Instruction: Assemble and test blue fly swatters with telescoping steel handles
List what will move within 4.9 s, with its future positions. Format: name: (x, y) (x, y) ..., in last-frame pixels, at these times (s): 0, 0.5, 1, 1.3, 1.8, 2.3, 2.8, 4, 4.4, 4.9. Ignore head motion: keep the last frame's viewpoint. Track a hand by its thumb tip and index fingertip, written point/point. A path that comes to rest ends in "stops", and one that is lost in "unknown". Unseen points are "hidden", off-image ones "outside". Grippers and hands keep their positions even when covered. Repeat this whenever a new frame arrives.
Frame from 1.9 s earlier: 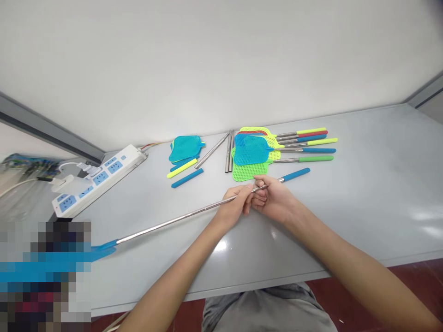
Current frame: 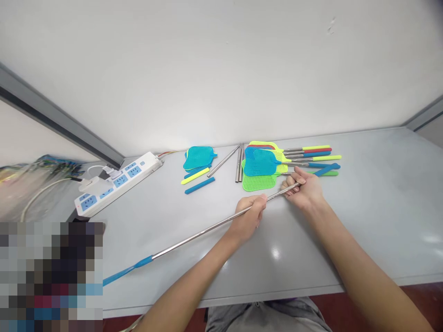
blue fly swatter with extended telescoping steel handle: (220, 224) (219, 218) (215, 223) (215, 222) (216, 219) (214, 221) (214, 226) (220, 239) (220, 246) (221, 246)
left hand: (265, 196)/(258, 214) (260, 194)/(253, 212) (262, 194)/(259, 216) (262, 193)/(260, 215) (261, 191)/(261, 212) (262, 194)/(264, 212) (262, 195)/(263, 214) (269, 200)/(268, 222) (272, 202)/(269, 224) (273, 203)/(270, 224)
right hand: (295, 168)/(305, 184) (290, 168)/(299, 182) (283, 169)/(293, 184) (281, 170)/(292, 184) (282, 171)/(291, 185) (279, 175)/(288, 186) (278, 177)/(289, 188) stops

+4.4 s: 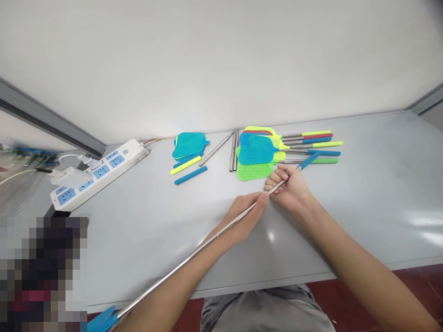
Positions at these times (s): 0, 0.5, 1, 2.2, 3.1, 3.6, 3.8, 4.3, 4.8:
blue fly swatter with extended telescoping steel handle: (211, 240) (212, 240) (213, 244) (212, 234) (220, 235) (220, 241) (220, 246) (215, 243) (211, 210)
left hand: (266, 193)/(263, 216) (268, 194)/(264, 216) (269, 196)/(263, 217) (265, 193)/(264, 213) (271, 197)/(265, 216) (272, 200)/(263, 218) (275, 203)/(263, 219) (269, 197)/(270, 206) (234, 182)/(249, 197)
right hand: (276, 167)/(288, 179) (276, 167)/(288, 179) (277, 167)/(288, 179) (280, 166)/(290, 178) (284, 164)/(294, 176) (282, 165)/(293, 177) (281, 167)/(293, 178) (279, 168)/(290, 181) (295, 164)/(303, 179)

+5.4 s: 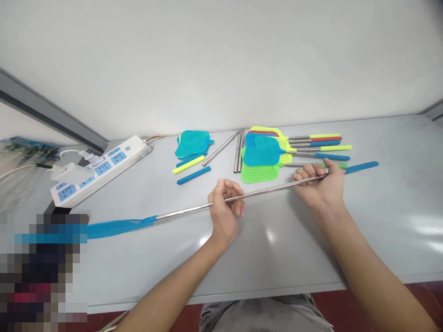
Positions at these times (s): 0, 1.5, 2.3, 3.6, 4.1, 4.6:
blue fly swatter with extended telescoping steel handle: (235, 198) (280, 178) (286, 190) (286, 184) stops
left hand: (222, 180)/(241, 196) (207, 172)/(228, 184) (232, 176)/(250, 192) (236, 177)/(253, 193) (243, 179)/(253, 196) (245, 180)/(255, 196)
right hand: (322, 159)/(324, 177) (294, 157)/(294, 174) (258, 177)/(251, 194) (263, 173)/(256, 188) (265, 173)/(259, 187) (266, 175)/(262, 185)

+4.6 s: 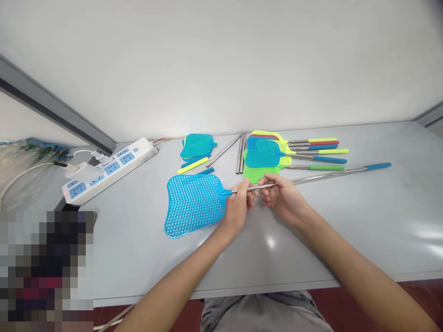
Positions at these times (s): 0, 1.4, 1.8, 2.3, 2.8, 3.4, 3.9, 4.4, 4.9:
left hand: (247, 179)/(256, 195) (243, 179)/(256, 196) (262, 189)/(260, 220) (262, 188)/(254, 214) (260, 190)/(255, 214) (267, 193)/(261, 217) (267, 204)/(265, 221) (256, 186)/(258, 212) (246, 185)/(250, 208)
right hand: (267, 175)/(263, 185) (273, 169)/(274, 184) (276, 168)/(284, 187) (277, 168)/(283, 190) (279, 168)/(282, 192) (276, 169)/(282, 191) (274, 171)/(283, 190) (276, 167)/(281, 187) (279, 165)/(282, 186)

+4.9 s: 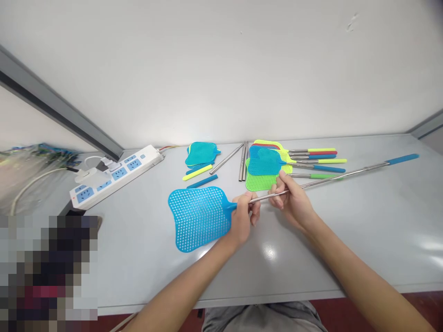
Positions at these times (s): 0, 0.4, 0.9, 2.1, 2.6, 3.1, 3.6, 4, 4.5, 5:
blue fly swatter with extended telescoping steel handle: (292, 190) (289, 193) (292, 194) (282, 192) (294, 194) (298, 198) (293, 193) (293, 193) (292, 193) (288, 193)
left hand: (250, 192)/(254, 215) (253, 194)/(251, 219) (252, 196)/(250, 221) (233, 189)/(234, 211) (256, 197)/(254, 220) (257, 200)/(252, 221) (257, 195)/(254, 216) (255, 194)/(256, 213) (257, 193)/(253, 210) (259, 192)/(257, 213)
right hand: (281, 173)/(284, 194) (281, 174)/(282, 200) (281, 177)/(280, 203) (291, 171)/(285, 193) (302, 171)/(304, 193) (296, 178)/(295, 202) (288, 175)/(292, 196) (286, 176)/(291, 194) stops

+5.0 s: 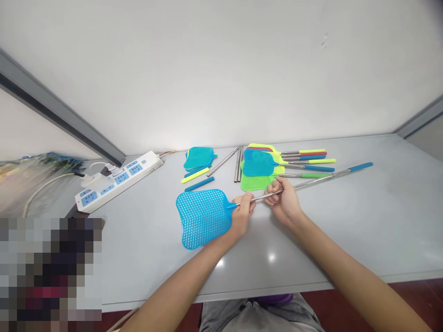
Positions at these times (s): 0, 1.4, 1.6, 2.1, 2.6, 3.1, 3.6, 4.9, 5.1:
blue fly swatter with extended telescoping steel handle: (278, 192) (282, 201) (280, 197) (281, 195) (278, 194) (276, 193) (280, 192) stops
left hand: (251, 192)/(250, 211) (258, 196)/(256, 221) (256, 196)/(256, 219) (254, 195)/(256, 218) (254, 192)/(255, 216) (254, 192)/(254, 215) (240, 188)/(247, 211) (240, 192)/(242, 213) (240, 189)/(243, 211)
right hand: (276, 178)/(281, 192) (273, 185)/(273, 204) (270, 184)/(272, 203) (266, 184)/(271, 199) (265, 183)/(268, 197) (265, 182)/(267, 197) (271, 178)/(269, 194) (259, 181)/(259, 202) (260, 179)/(258, 198)

